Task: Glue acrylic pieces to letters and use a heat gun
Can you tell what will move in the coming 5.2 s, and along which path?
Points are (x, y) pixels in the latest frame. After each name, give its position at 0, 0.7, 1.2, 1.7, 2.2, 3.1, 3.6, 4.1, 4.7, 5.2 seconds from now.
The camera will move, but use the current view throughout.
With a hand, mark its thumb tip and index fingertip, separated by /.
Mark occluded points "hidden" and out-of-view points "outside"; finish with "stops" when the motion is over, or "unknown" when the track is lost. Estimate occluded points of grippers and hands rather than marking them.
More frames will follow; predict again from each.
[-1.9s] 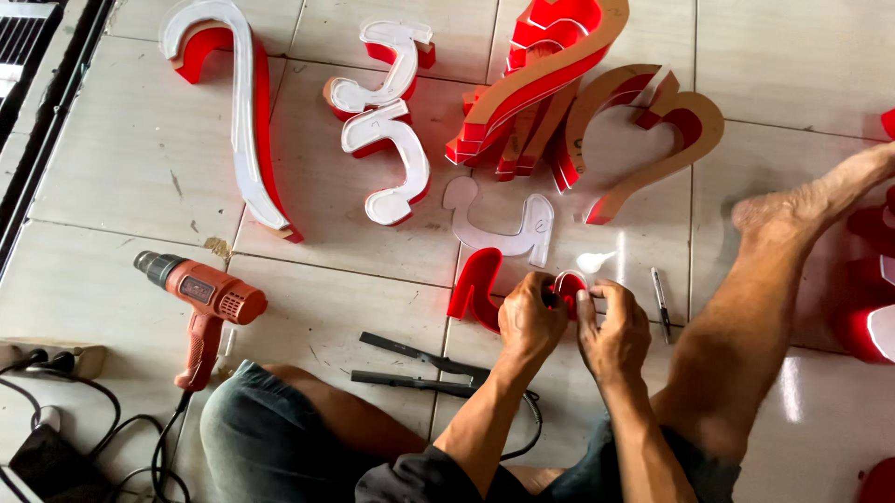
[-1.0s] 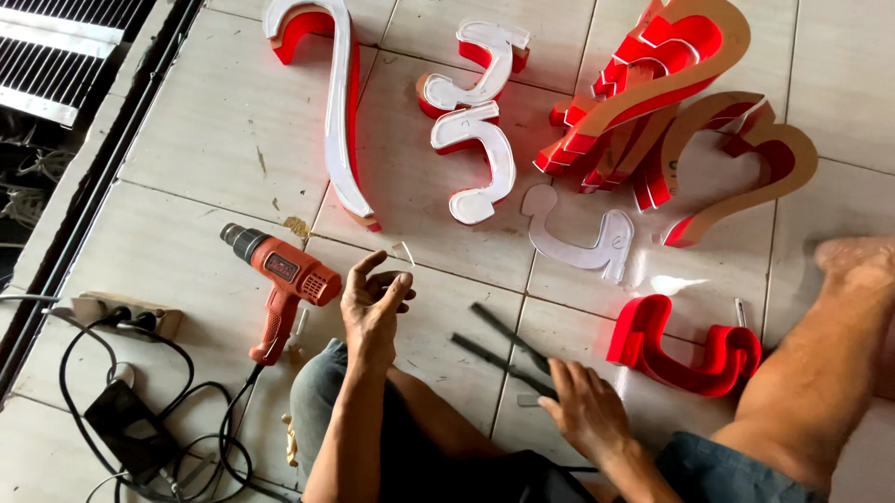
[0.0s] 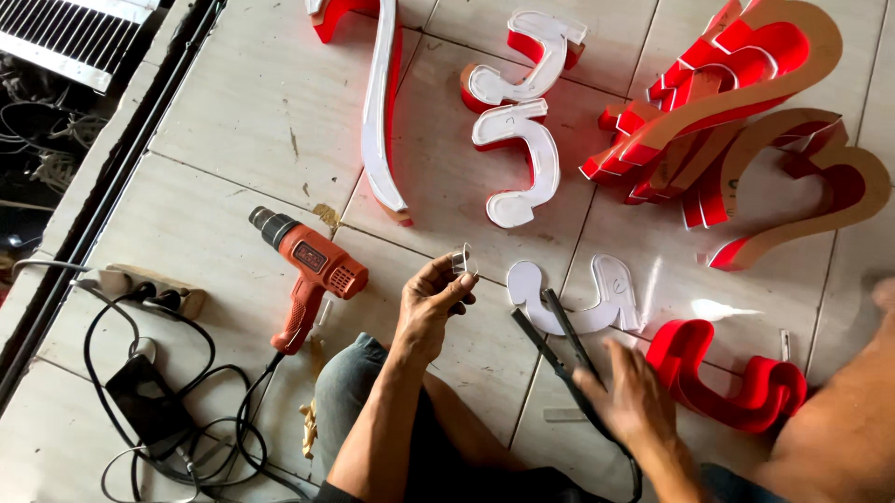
black hair straightener: (573, 366) (499, 343) (465, 260) (444, 252) stops
flat white letter plate: (576, 321) (576, 321) (576, 321) (576, 321) (573, 316) (613, 274) (619, 266) (642, 276) (617, 263) (613, 274)
curled clear acrylic strip: (463, 261) (471, 237) (494, 283) (527, 308) (564, 324) (542, 295) (548, 295) stops
left hand: (471, 277)/(467, 256) (482, 258)/(482, 236) (509, 296)/(509, 277) (538, 309)/(532, 303) (506, 291)/(538, 267) (521, 305)/(533, 290) (530, 308)/(537, 291) (534, 309)/(541, 294) (543, 296)/(560, 275) (541, 300)/(538, 289)
right hand: (577, 368)/(607, 340) (493, 363)/(516, 329) (464, 313)/(486, 295) (531, 333)/(551, 290) (554, 340)/(579, 316) (535, 317)/(559, 294) (538, 318)/(567, 294) (541, 318)/(568, 296) (573, 312)/(562, 306) (536, 325)/(565, 291)

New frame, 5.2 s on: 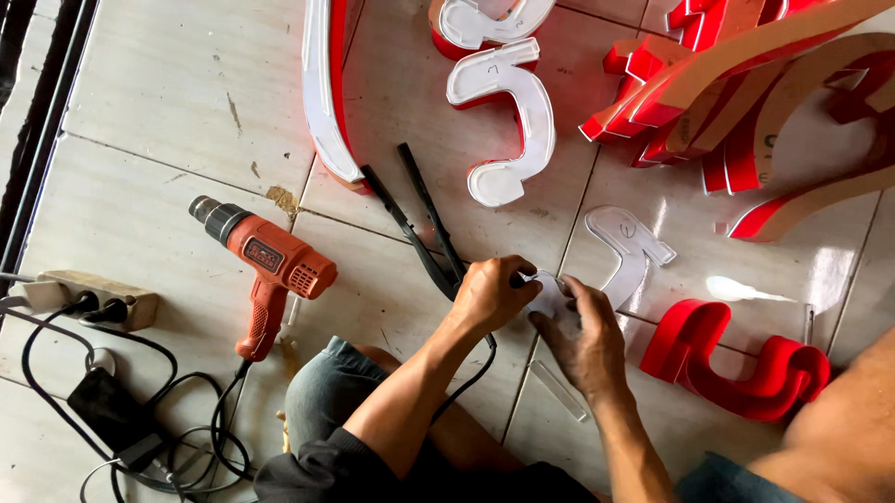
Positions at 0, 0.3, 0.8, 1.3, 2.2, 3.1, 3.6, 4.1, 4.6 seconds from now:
flat white letter plate: (622, 284) (626, 281) (621, 267) (618, 254) (612, 253) (608, 249) (615, 250) stops
left hand: (535, 287)/(533, 272) (512, 279)/(523, 265) (514, 301)/(534, 273) (526, 297)/(538, 274) (525, 290)/(532, 275) (521, 276)/(546, 256) (527, 307)/(542, 271) (514, 295)/(538, 258) (524, 297)/(542, 265)
right hand: (529, 318)/(563, 277) (528, 312)/(563, 282) (526, 311)/(562, 285) (526, 309)/(562, 285) (532, 313)/(563, 284) (559, 312)/(572, 295) (532, 311)/(559, 275) (534, 303)/(563, 282) (532, 302)/(564, 280)

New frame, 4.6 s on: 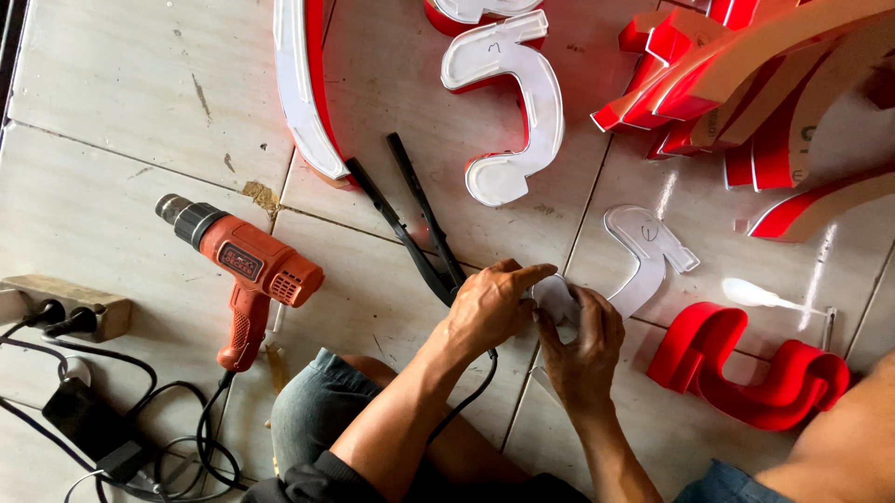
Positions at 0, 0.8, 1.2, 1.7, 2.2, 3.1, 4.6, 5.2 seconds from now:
flat white letter plate: (642, 285) (642, 284) (645, 285) (645, 283) (640, 281) (647, 284) (631, 313) (629, 310)
small white glue bottle: (748, 293) (748, 293) (748, 293) (748, 293) (748, 293) (748, 293) (769, 289) (575, 357)
right hand: (536, 312)/(572, 289) (569, 308)/(576, 298) (575, 305)/(575, 301) (570, 300)/(572, 300) (568, 298)/(568, 298) (577, 308)/(574, 300) (751, 289)/(763, 281) (560, 370)/(572, 344)

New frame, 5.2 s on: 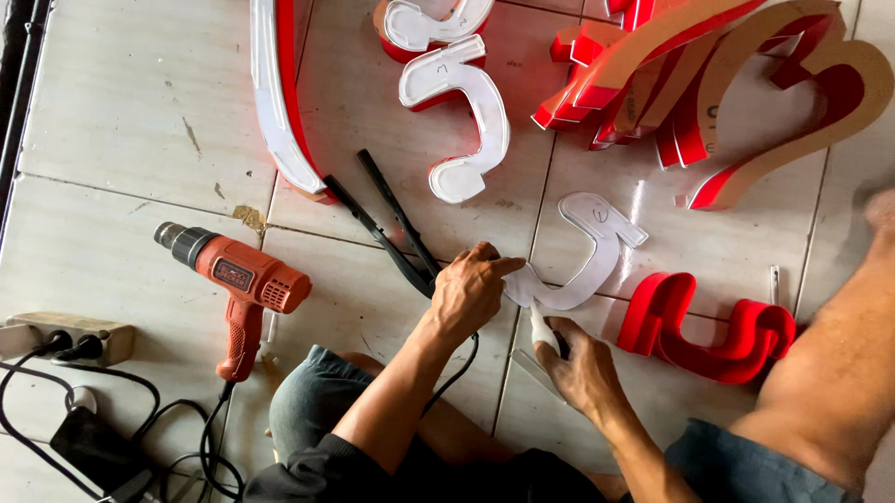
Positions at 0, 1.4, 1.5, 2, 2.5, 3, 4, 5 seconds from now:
flat white letter plate: (585, 284) (587, 279) (588, 280) (568, 293) (599, 246) (596, 269) (598, 264) (576, 289)
small white glue bottle: (543, 333) (540, 325) (545, 327) (602, 269) (551, 236) stops
curled clear acrylic strip: (522, 278) (520, 276) (521, 277) (519, 278) (511, 279) (518, 284) (523, 281) (502, 278)
left hand: (500, 282)/(520, 267) (497, 284)/(520, 265) (498, 284)/(519, 265) (498, 282)/(518, 266) (498, 284)/(516, 267) (498, 286)/(518, 270) (502, 279)/(520, 264) (486, 259)/(497, 242)
right hand: (530, 346)/(540, 323) (531, 336)/(528, 311) (539, 334)/(536, 313) (592, 280)/(611, 261) (563, 271)/(565, 255) (503, 295)/(529, 271) (505, 293)/(527, 267) (525, 317)/(531, 298)

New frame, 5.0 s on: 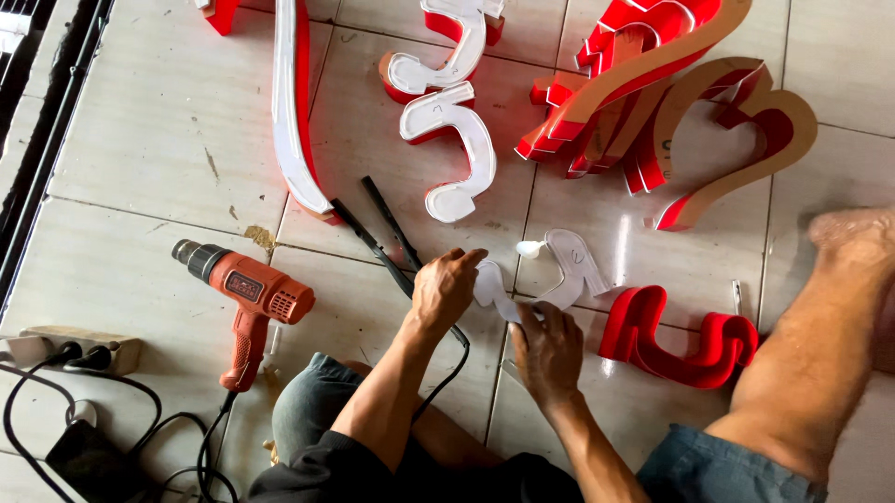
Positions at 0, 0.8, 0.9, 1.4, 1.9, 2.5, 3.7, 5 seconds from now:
flat white letter plate: (557, 298) (534, 309) (534, 304) (533, 321) (510, 318) (509, 308) (511, 306) (518, 319)
curled clear acrylic strip: (488, 274) (532, 269) stops
long clear acrylic strip: (513, 372) (559, 373) (565, 373) (593, 374) hidden hidden (511, 338) (535, 333)
left hand: (475, 272)/(484, 257) (509, 328)/(520, 324) (503, 341)/(527, 319) (503, 331)/(512, 331) (519, 363)/(501, 337) (504, 334)/(494, 308) (503, 314)/(491, 296) (524, 311)/(485, 277)
right hand: (511, 325)/(516, 306) (548, 406)/(560, 397) (559, 404)/(570, 402) (590, 367)/(583, 353) (538, 335)/(541, 334) (529, 338)/(532, 345) (533, 342)/(528, 341) (547, 346)/(543, 336)

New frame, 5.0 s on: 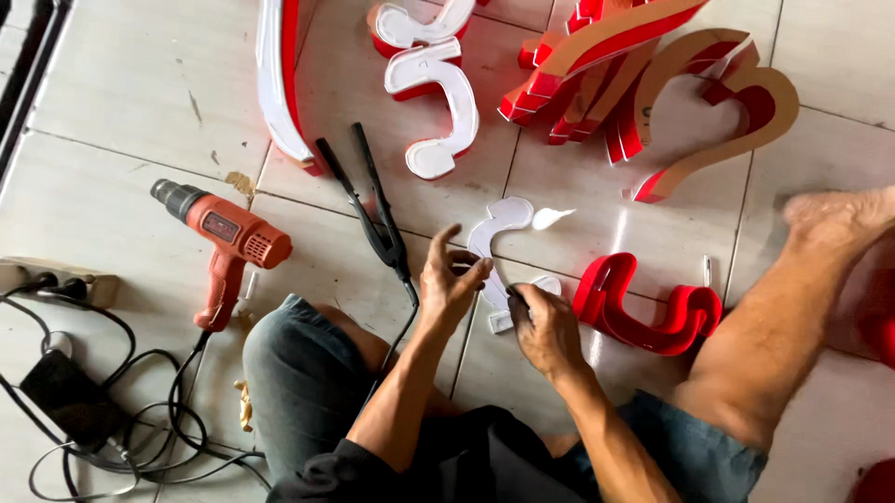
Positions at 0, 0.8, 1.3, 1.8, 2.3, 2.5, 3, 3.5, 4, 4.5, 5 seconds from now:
flat white letter plate: (489, 279) (506, 292) stops
long clear acrylic strip: (492, 274) (503, 277) (510, 279) hidden hidden hidden hidden hidden hidden (524, 284) (501, 282)
left hand: (488, 260)/(455, 229) (417, 237)/(411, 230) (470, 262)/(469, 252) (615, 318)/(619, 319) (599, 328)/(608, 324) (596, 328)/(608, 326) (593, 324)/(608, 327) (594, 324)/(608, 328) (603, 319)/(617, 320) (497, 270)/(494, 261) (480, 285)/(482, 272)
right hand: (512, 302)/(508, 291) (510, 333)/(510, 306) (559, 315)/(548, 297) (692, 349)/(681, 344) (673, 360)/(690, 364) (671, 360)/(685, 369) (664, 365)/(682, 374) (681, 359)/(687, 378) (667, 363)/(677, 362) (554, 311)/(553, 295) (522, 309)/(514, 305)

